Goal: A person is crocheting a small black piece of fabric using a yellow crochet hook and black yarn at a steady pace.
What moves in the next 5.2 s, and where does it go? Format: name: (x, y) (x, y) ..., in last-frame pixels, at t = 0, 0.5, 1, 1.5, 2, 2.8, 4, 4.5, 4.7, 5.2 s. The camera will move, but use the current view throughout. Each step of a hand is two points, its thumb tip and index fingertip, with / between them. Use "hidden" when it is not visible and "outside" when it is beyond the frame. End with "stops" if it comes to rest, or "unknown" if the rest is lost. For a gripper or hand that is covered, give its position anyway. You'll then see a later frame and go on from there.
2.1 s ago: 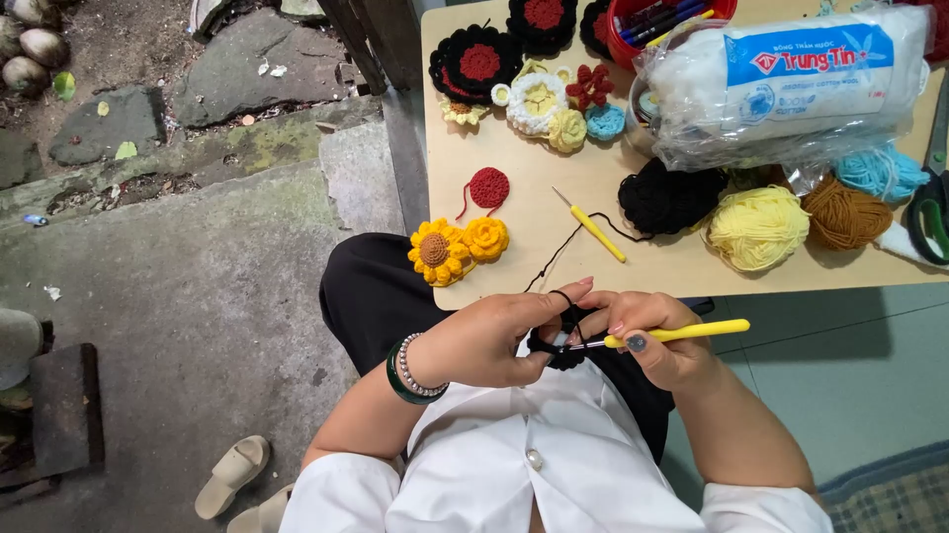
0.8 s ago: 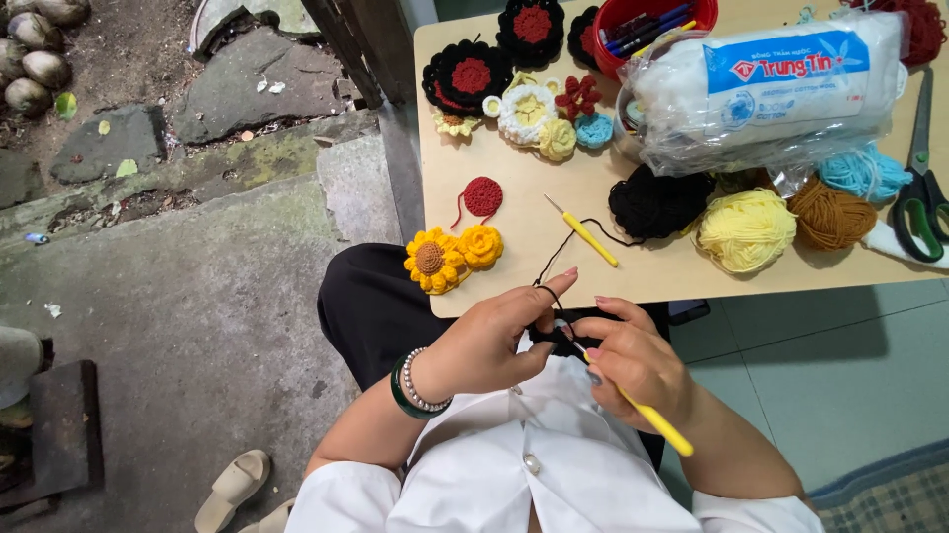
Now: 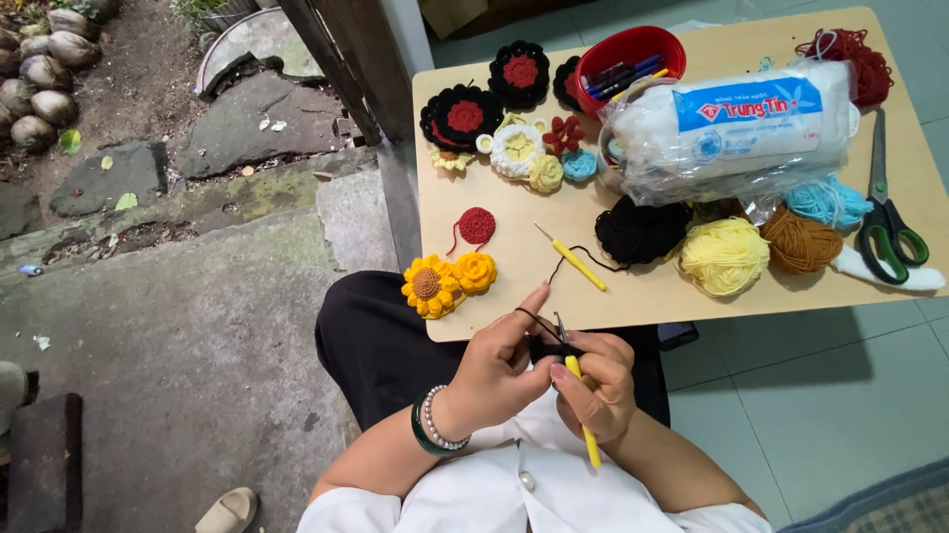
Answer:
yellow-handled crochet hook: (581, 403) (592, 416) (604, 426) (623, 424) (636, 425) (653, 391) (589, 343) (627, 342) (636, 353) (629, 372)
small black crochet piece: (556, 351) (543, 356) (543, 357) (537, 362) (549, 375) (548, 395) (544, 361) (540, 358) (538, 356) (543, 347)
left hand: (552, 359)/(545, 289) (534, 365)/(569, 307) (526, 362)/(566, 311) (526, 366)/(573, 325) (551, 373)/(587, 334) (544, 381)/(587, 357) (557, 364)/(568, 334) (550, 364)/(562, 330) (547, 365)/(557, 333) (551, 346)/(553, 319)
right hand: (554, 365)/(556, 369) (562, 388)/(554, 387) (577, 394)/(569, 401) (587, 401)/(578, 400) (604, 403)/(588, 401) (619, 390)/(598, 393) (592, 327)/(579, 339) (615, 336)/(598, 332) (609, 348)/(592, 344) (601, 361)/(589, 350)

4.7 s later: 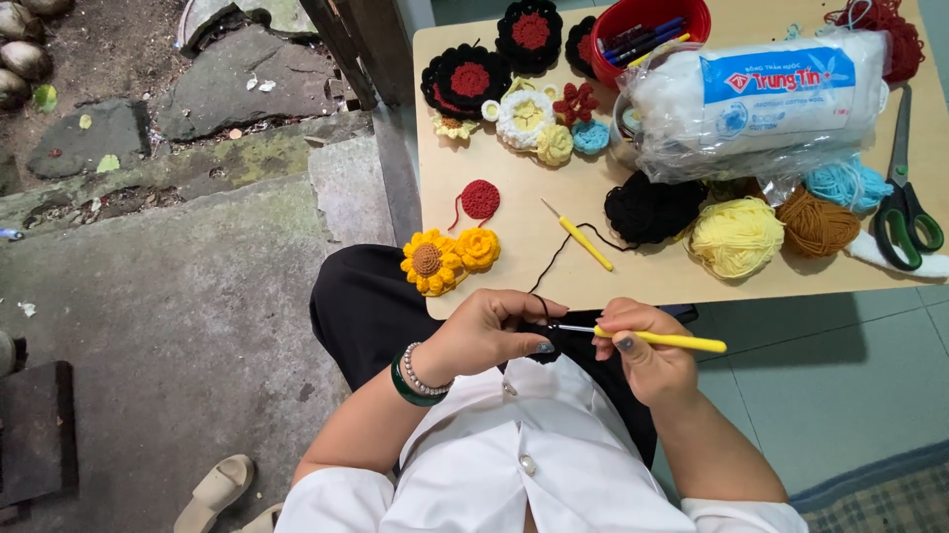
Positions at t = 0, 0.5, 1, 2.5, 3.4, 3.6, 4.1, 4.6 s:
yellow-handled crochet hook: (647, 338) (639, 357) (626, 362) (655, 359) (654, 337) (664, 339) (670, 361) (656, 402)
small black crochet piece: (544, 339) (550, 330) (563, 336) (569, 336) (565, 339) (568, 343) stops
left hand: (553, 349)/(565, 316) (558, 329)/(561, 301) (564, 343)/(565, 279) (553, 341)/(555, 278) (550, 344)/(549, 268) (552, 352)/(557, 275) (553, 358)/(563, 282) (562, 360)/(556, 287)
right hand: (619, 332)/(600, 327) (611, 345)/(598, 333) (597, 350)/(593, 346) (634, 345)/(624, 344) (640, 335)/(629, 336) (648, 333)/(637, 335) (642, 352)/(633, 353) (634, 385)/(632, 376)

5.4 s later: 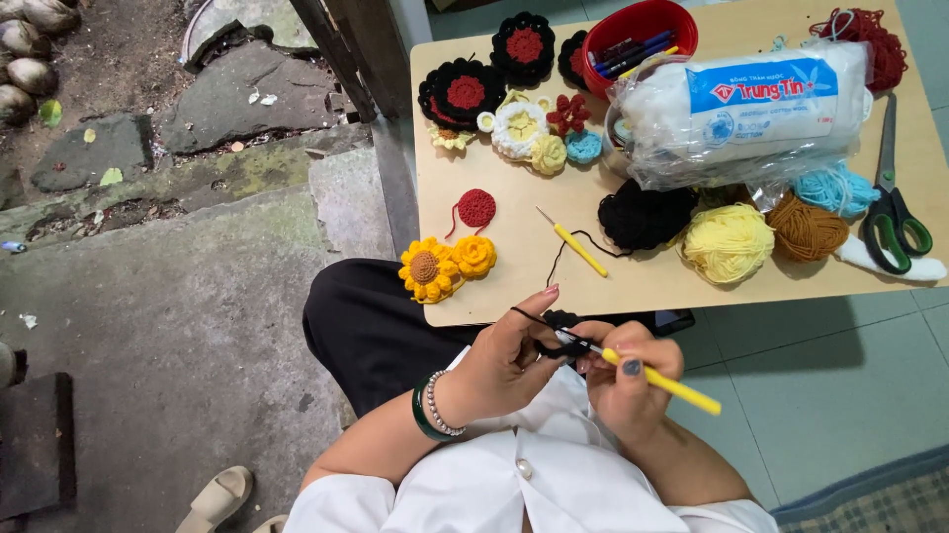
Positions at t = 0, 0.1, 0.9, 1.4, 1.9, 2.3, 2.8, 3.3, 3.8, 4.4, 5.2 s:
yellow-handled crochet hook: (645, 373) (646, 357) (661, 350) (649, 349) (650, 358) (643, 354) (649, 366) (613, 445) (644, 398) (634, 351) (646, 387)
small black crochet piece: (565, 339) (564, 339) (561, 352) (565, 364) (558, 370) (557, 367) (555, 356) (565, 341) (556, 355) (551, 363) (555, 364)
left hand: (561, 356)/(552, 295) (550, 356)/(554, 289) (549, 364)/(567, 291) (542, 362)/(564, 290) (533, 368)/(567, 303) (531, 367)/(565, 303) (526, 361)/(568, 299) (544, 376)/(551, 374) (534, 368)/(544, 288) (526, 364)/(553, 283) (526, 367)/(560, 290)
right hand: (627, 363)/(626, 354) (640, 346)/(627, 348) (627, 347)/(618, 347) (634, 342)/(627, 341) (619, 356)/(609, 357) (611, 354)/(602, 354) (615, 359)/(605, 354) (588, 418)/(593, 428) (617, 383)/(612, 377) (614, 347)/(606, 347) (600, 378)/(590, 377)

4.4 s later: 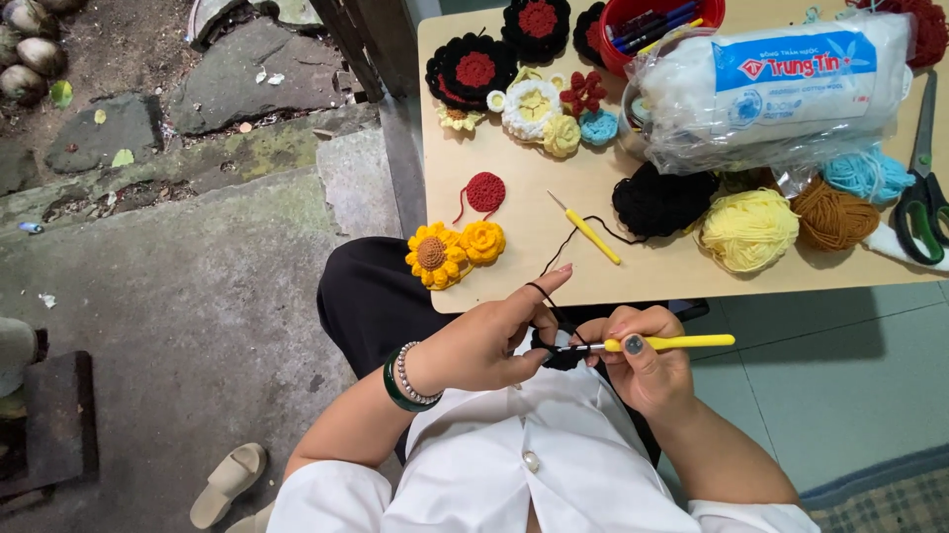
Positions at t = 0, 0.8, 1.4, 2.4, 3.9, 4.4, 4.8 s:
yellow-handled crochet hook: (649, 343) (662, 381) (632, 431) (624, 415) (666, 404) (650, 350) (624, 335)
left hand: (537, 354)/(566, 271) (536, 357)/(573, 279) (554, 356)/(563, 276) (554, 353)/(571, 278) (548, 360)/(585, 302) (558, 339)/(582, 282) (571, 345)/(578, 284)
right hand: (628, 338)/(620, 339) (613, 371)/(603, 369) (604, 406)/(611, 403) (590, 384)/(588, 385) (636, 391)/(622, 380) (637, 344)/(627, 340) (620, 327)/(610, 321)

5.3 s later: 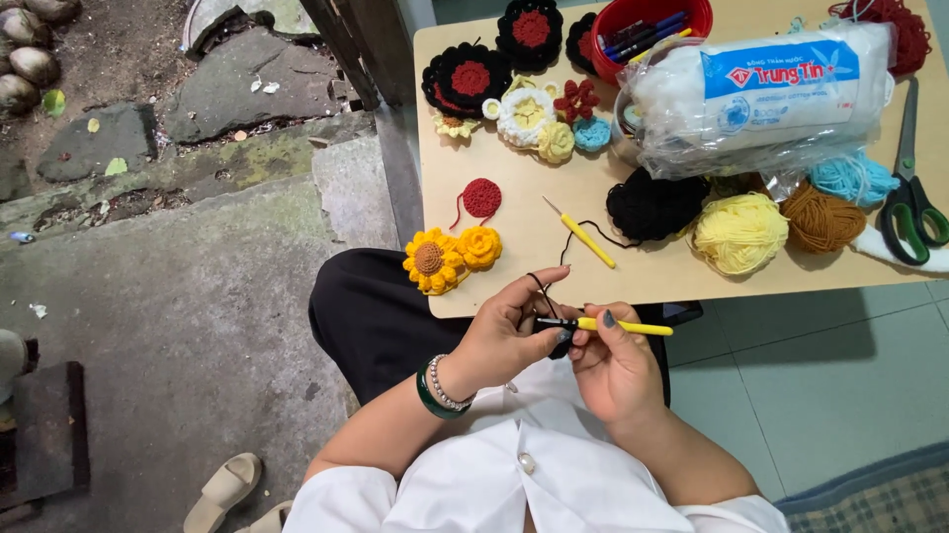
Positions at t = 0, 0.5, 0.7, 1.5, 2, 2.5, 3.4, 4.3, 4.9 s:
yellow-handled crochet hook: (608, 326) (626, 342) (634, 350) (651, 380) (661, 375) (614, 326) (602, 314) (662, 351) (621, 315)
small black crochet piece: (556, 339) (560, 353) (561, 359) (560, 369) (553, 379) (558, 335) (553, 303) (549, 364) (567, 319)
left hand: (568, 335)/(570, 267) (563, 341)/(564, 272) (559, 342)/(563, 274) (555, 360)/(572, 287) (547, 369)/(590, 302) (561, 347)/(572, 275) (550, 315)/(530, 259) (548, 360)/(570, 293) (567, 338)/(549, 270)
right hand: (605, 315)/(594, 311) (615, 338)/(602, 330) (620, 349)/(607, 340) (621, 378)/(610, 376) (632, 381)/(616, 376) (606, 316)/(595, 319) (601, 306)/(592, 304) (630, 357)/(622, 350) (624, 294)/(604, 304)

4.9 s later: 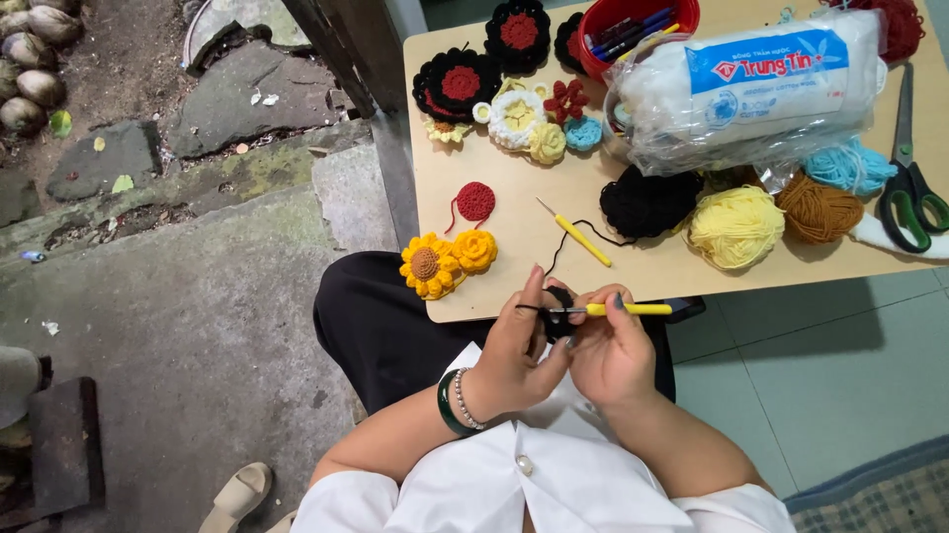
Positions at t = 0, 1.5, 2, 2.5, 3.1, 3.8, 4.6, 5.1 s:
yellow-handled crochet hook: (612, 309) (621, 327) (622, 361) (618, 323) (611, 314) (605, 307) (627, 282) (625, 307)
small black crochet piece: (558, 315) (552, 342) (558, 336) (562, 343) (568, 361) (572, 365) (564, 313) (556, 329)
left hand: (559, 335)/(535, 268) (538, 348)/(540, 332) (545, 341)/(546, 328) (540, 345)/(534, 305) (515, 346)/(506, 339) (545, 342)/(529, 353) (576, 360)/(562, 255) (570, 344)/(554, 263)
right hand: (614, 288)/(595, 299) (610, 324)/(598, 328) (595, 369)/(580, 362) (594, 335)/(587, 335) (589, 331)/(585, 335) (578, 336)/(577, 342) (596, 291)/(593, 290) (598, 306)/(589, 310)

